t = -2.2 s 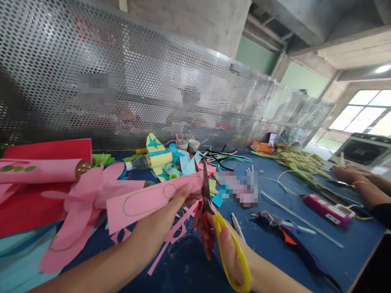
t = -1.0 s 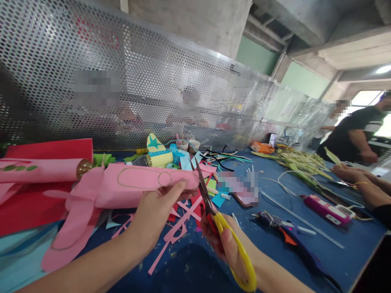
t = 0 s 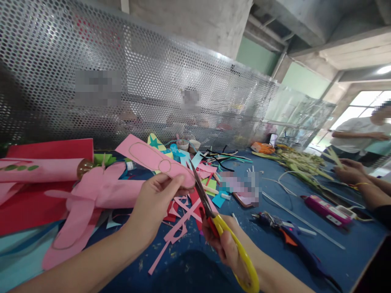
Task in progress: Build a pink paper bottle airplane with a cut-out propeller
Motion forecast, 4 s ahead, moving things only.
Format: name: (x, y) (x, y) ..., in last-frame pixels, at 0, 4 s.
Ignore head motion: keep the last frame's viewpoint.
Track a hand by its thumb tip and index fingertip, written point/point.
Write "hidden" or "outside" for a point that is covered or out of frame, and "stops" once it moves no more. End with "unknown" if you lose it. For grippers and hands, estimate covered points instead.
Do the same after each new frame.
pink paper propeller cutout: (161, 164) (178, 162)
left hand: (191, 177)/(186, 183) (195, 180)/(192, 192)

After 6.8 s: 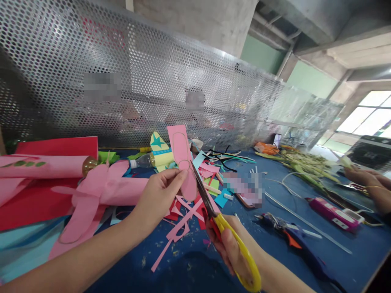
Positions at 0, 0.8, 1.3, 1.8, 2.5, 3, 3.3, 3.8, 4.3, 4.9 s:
pink paper propeller cutout: (183, 164) (192, 170) (192, 171) (192, 172) (190, 172) (193, 175) (193, 176) (193, 176) (193, 176) (194, 172)
left hand: (192, 173)/(185, 189) (196, 180)/(190, 197) (194, 179)/(188, 198) (194, 180)/(190, 196) (196, 179)/(193, 187) (197, 180)/(194, 193) (197, 180)/(195, 193) (196, 179)/(195, 189) (194, 178)/(193, 190) (194, 176)/(193, 189)
right hand: (224, 230)/(214, 243) (223, 240)/(205, 237) unknown

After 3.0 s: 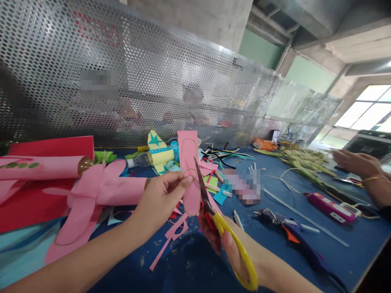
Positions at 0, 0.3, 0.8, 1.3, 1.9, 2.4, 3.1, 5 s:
left hand: (194, 179)/(192, 191) (195, 179)/(192, 192) (193, 178)/(193, 187) (191, 177)/(191, 189) (191, 175)/(191, 187) (192, 175)/(191, 190) (193, 178)/(189, 193) (201, 187)/(199, 206)
right hand: (221, 236)/(203, 234) (224, 237)/(212, 240) (225, 238)/(215, 241) (222, 243)/(219, 241) (223, 241)/(221, 239) (224, 240)/(221, 241) (223, 236)/(216, 239) (228, 224)/(206, 238)

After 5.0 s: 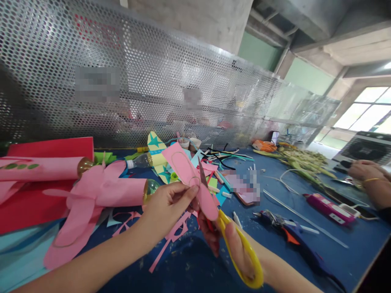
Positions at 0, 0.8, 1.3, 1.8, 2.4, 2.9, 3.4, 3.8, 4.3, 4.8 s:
left hand: (200, 189)/(198, 207) (201, 187)/(198, 206) (200, 185)/(199, 204) (204, 183)/(199, 191) (200, 183)/(197, 193) (199, 183)/(197, 191) (195, 181)/(196, 187) (195, 180)/(195, 187) (192, 177)/(193, 187) (190, 176)/(192, 184)

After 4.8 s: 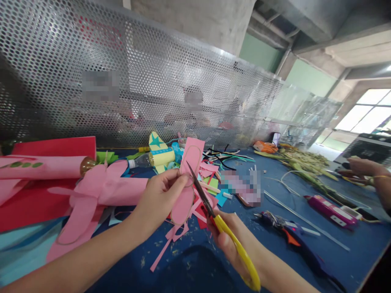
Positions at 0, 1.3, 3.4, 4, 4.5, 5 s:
pink paper propeller cutout: (189, 180) (199, 189) (198, 193) (198, 193) (198, 193) (193, 196)
yellow and red handled scissors: (216, 220) (222, 222) hidden (224, 223) (223, 223) (216, 220)
left hand: (192, 175)/(193, 184) (208, 189)/(202, 206) (203, 183)/(198, 198) (198, 183)/(198, 197) (195, 182)/(196, 198) (199, 175)/(192, 189)
right hand: (216, 237)/(217, 240) (222, 224)/(208, 239) unknown

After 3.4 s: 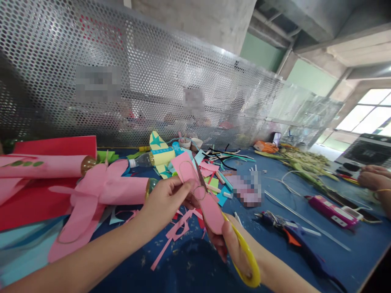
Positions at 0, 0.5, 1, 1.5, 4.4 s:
pink paper propeller cutout: (199, 192) (199, 192) (199, 192) (194, 196) (198, 215)
yellow and red handled scissors: hidden (225, 222) (224, 222) (217, 219) (216, 222)
left hand: (204, 182)/(199, 197) (199, 182)/(198, 197) (196, 182)/(196, 198) (200, 175)/(192, 188) (201, 183)/(192, 202)

